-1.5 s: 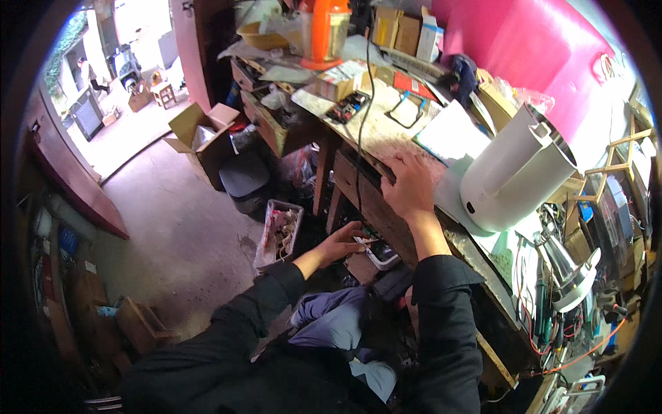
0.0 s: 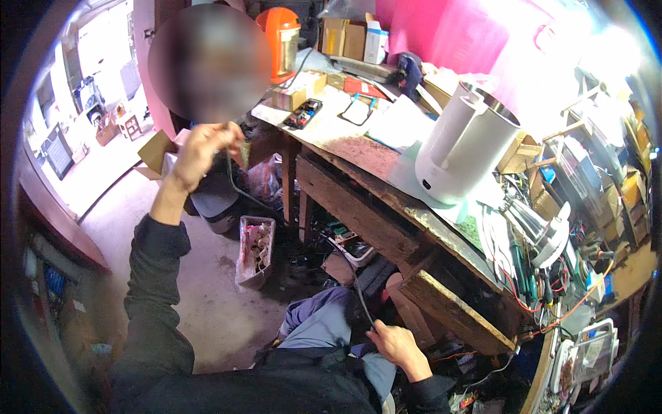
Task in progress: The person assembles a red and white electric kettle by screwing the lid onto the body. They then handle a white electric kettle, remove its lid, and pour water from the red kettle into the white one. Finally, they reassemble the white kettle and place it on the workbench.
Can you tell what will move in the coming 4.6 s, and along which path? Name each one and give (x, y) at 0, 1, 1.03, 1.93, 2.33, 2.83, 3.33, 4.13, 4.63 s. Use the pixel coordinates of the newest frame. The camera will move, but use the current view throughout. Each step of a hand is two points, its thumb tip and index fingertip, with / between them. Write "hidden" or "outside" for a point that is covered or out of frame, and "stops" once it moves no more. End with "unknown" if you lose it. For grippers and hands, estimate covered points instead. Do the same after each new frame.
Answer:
black power cord: (259, 203) (259, 89) (257, 91) (337, 95) stops
white kettle lid with steel shaft: (542, 232) (542, 232) (542, 232) (542, 232) (542, 232) (542, 232) (534, 228) (566, 287) (549, 313)
left hand: (231, 132)/(239, 138) (255, 50)/(247, 49) (254, 45)/(246, 46) (416, 116)/(414, 111) (469, 120)/(465, 127) (456, 116)/(451, 126) (455, 121)/(450, 134) (494, 216)/(501, 191) (532, 285)/(550, 271)
right hand: (369, 334)/(378, 332) (397, 355)/(398, 345) (398, 359)/(399, 349) (411, 356)/(411, 345) (407, 369)/(408, 356) (535, 289)/(532, 288) (555, 231)/(549, 233) (581, 304)/(577, 278) (563, 317)/(560, 290)

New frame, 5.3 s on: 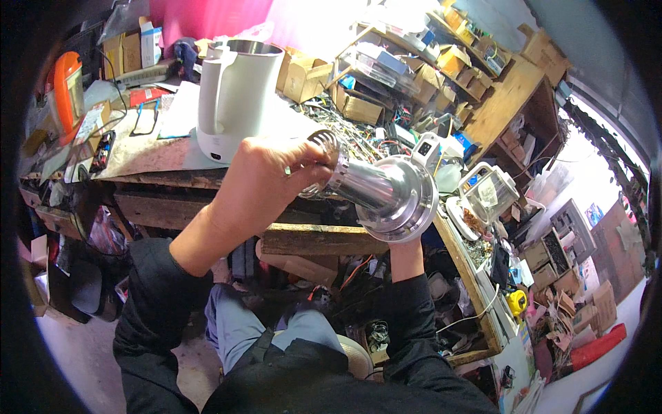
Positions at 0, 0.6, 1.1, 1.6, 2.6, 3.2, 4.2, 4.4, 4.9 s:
white kettle lid with steel shaft: (379, 193) (372, 196) (375, 195) (352, 216) (230, 263) (211, 272) (332, 175) (357, 158) (377, 129)
left hand: (320, 171)/(317, 161) (301, 188)/(305, 178) (246, 118)/(242, 107) (300, 134)/(303, 118) (236, 177)/(245, 156) (217, 187)/(225, 178) (238, 77)/(232, 79) (230, 77)/(229, 76) (223, 81)/(225, 84)
right hand: (414, 184)/(396, 167) (406, 187)/(391, 168) (417, 188)/(403, 169) (394, 195)/(379, 173) (235, 231)/(223, 208) (222, 241)/(207, 233) (335, 187)/(354, 147) (407, 162)/(375, 139) (372, 141)/(383, 112)

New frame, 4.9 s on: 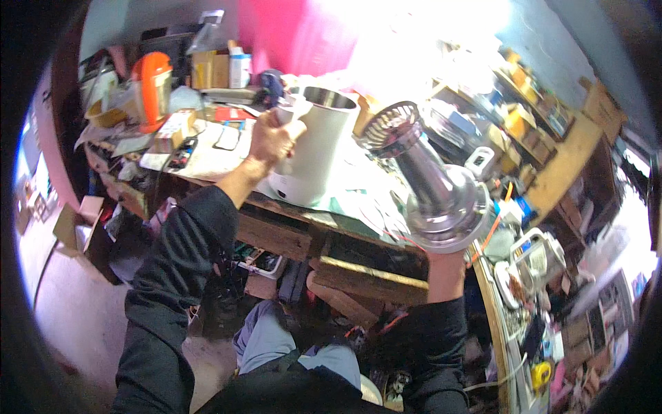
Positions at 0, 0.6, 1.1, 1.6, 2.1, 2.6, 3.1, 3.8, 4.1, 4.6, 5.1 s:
white kettle body: (312, 147) (311, 147) (315, 148) (317, 150) (312, 150) (310, 152) (308, 151) (305, 140) (307, 143) (295, 166) (298, 164)
white kettle lid with steel shaft: (432, 186) (374, 55) (334, 77) (326, 89) (324, 92) (323, 92) (326, 89) (315, 87) (313, 88) hidden hidden
left hand: (303, 122)/(304, 125) (296, 127)/(294, 122) (300, 131)/(299, 124) (299, 130)/(299, 121) (297, 132)/(295, 127) (305, 127)/(297, 128) (306, 83)/(317, 116) (339, 93)/(345, 117) (338, 93)/(345, 130) (301, 138)/(302, 144) (306, 195)/(303, 176)
right hand: (427, 197)/(440, 170) (392, 24)/(397, 33) (316, 53)/(338, 56) (311, 75)/(304, 70) (305, 72)/(303, 74) (312, 77)/(305, 59) (338, 97)/(372, 97) (360, 110)/(360, 112) (326, 227)/(324, 233) (349, 357)/(349, 359) (361, 368)/(362, 371)

